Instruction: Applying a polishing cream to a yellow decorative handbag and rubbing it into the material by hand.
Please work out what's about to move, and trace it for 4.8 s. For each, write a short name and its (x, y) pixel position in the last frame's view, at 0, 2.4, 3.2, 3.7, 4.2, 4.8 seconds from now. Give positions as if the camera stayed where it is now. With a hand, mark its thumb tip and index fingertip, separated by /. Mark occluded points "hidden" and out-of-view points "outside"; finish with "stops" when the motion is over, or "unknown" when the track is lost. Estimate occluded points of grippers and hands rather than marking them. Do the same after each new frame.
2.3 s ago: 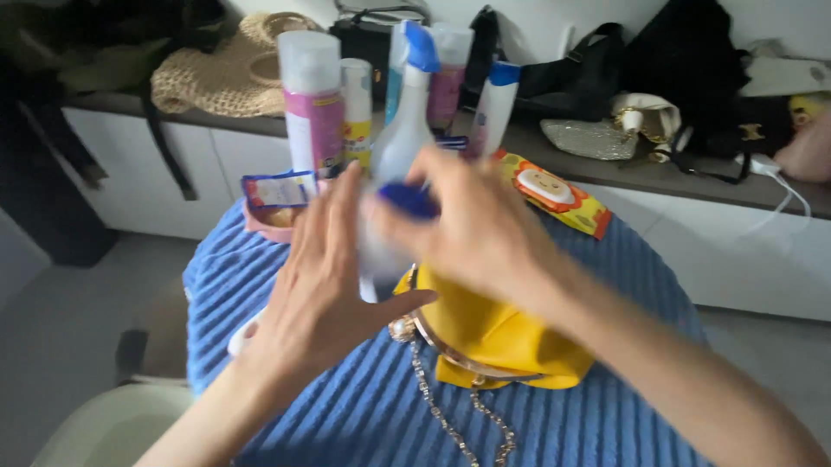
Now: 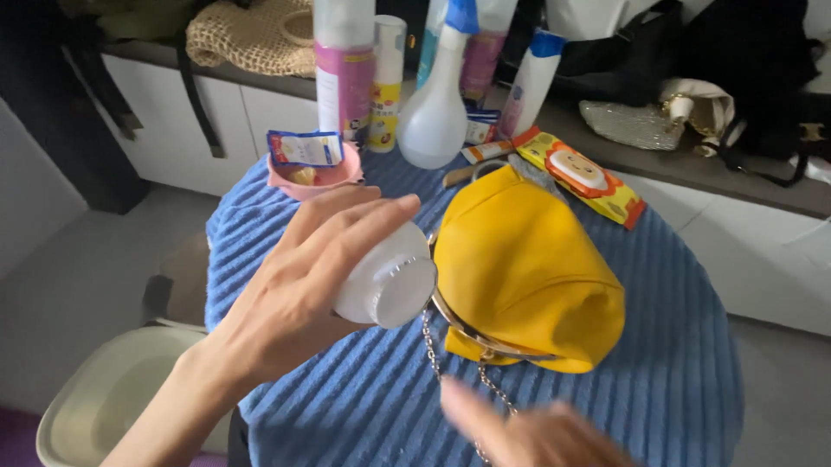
white cream jar: (379, 274) (358, 297) stops
blue jar lid: hidden hidden hidden (366, 243) (359, 264) (356, 264)
right hand: (454, 452)/(451, 342) (603, 388)/(538, 336) (597, 387)/(532, 335) (603, 404)/(533, 346) (595, 396)/(526, 346) (612, 400)/(536, 348)

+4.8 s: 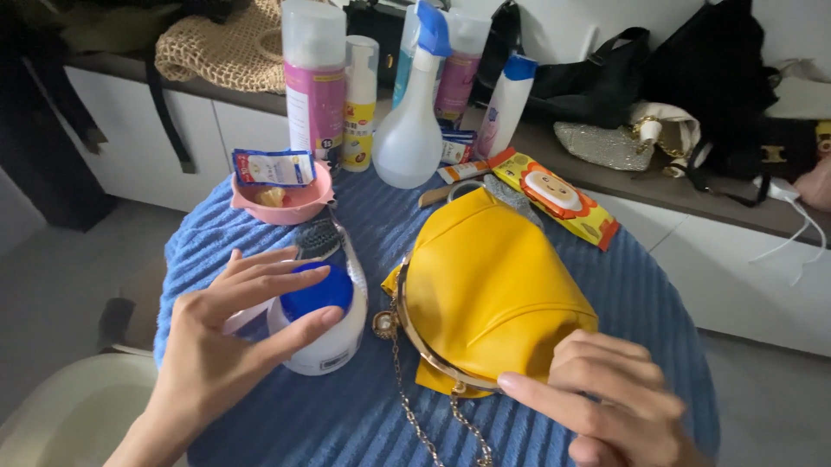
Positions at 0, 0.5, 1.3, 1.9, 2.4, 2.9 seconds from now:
white cream jar: (318, 330) (318, 330) (326, 335) (326, 336) (412, 187) (406, 198)
blue jar lid: (317, 291) (317, 285) (328, 302) (327, 303) (416, 157) (409, 165)
left hand: (332, 323)/(324, 278) (306, 324)/(252, 161) (345, 358)/(276, 186) (338, 379)/(313, 199) (443, 200)/(411, 99) (413, 183)/(414, 131)
right hand: (576, 443)/(502, 382) (597, 449)/(514, 382) (586, 440)/(507, 382) (584, 433)/(506, 378) (616, 427)/(529, 364) (708, 312)/(607, 253)

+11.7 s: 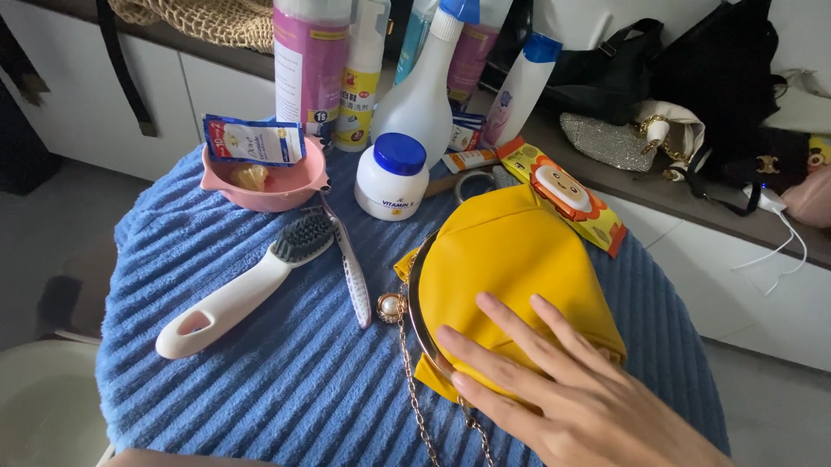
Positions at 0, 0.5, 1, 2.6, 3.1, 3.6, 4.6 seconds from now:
right hand: (485, 454)/(452, 383) (443, 434)/(416, 320) (398, 331)/(416, 240) (461, 388)/(432, 348) (490, 455)/(454, 375) (428, 322)/(421, 260) (456, 363)/(401, 287)

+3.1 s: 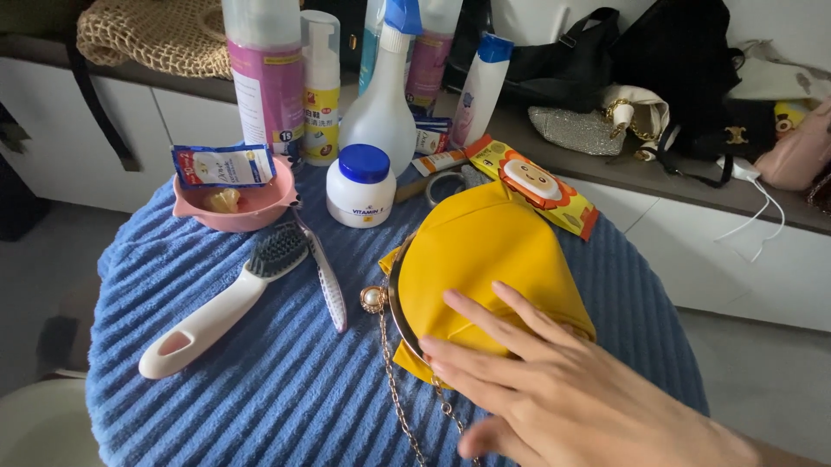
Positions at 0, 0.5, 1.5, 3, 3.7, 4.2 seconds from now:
yellow handbag with chain: (490, 284) (493, 289) (486, 287) (486, 289) (495, 291) (507, 291)
right hand: (469, 437)/(430, 366) (401, 319)/(395, 262) (431, 354)/(376, 289) (448, 274)/(475, 215) (514, 281)/(520, 285) (537, 374)/(492, 316)

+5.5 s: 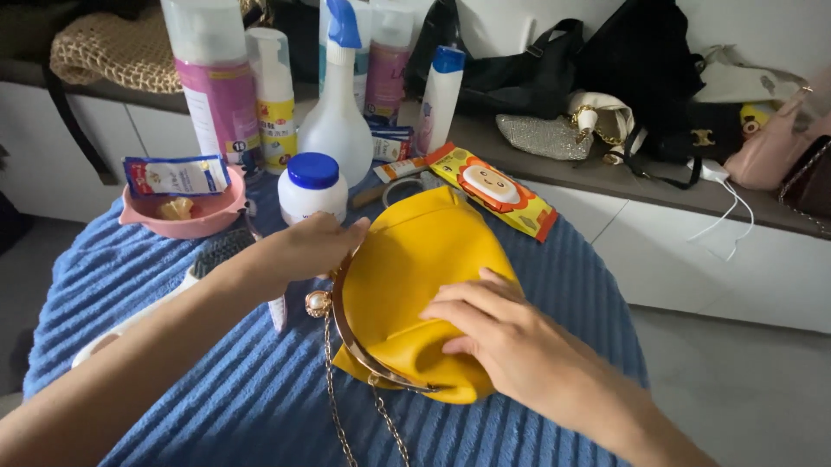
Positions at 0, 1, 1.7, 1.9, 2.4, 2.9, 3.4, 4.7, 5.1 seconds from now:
yellow handbag with chain: (427, 296) (436, 225) (430, 224) (432, 230) (433, 220) (442, 223) (443, 233) (434, 233) (432, 227)
left hand: (370, 223)/(362, 243) (360, 173)/(396, 145) (355, 243)/(384, 154) (360, 246)/(391, 157) (357, 263)/(389, 154) (375, 284)/(402, 164) (372, 295)/(407, 178) (350, 246)/(387, 165) (365, 240)/(390, 162)
right hand: (448, 353)/(423, 310) (459, 309)/(460, 303) (369, 350)/(388, 223) (407, 250)/(466, 146) (338, 377)/(367, 236) (335, 287)/(421, 143) (338, 288)/(441, 163) (463, 362)/(450, 323) (469, 242)/(489, 173)

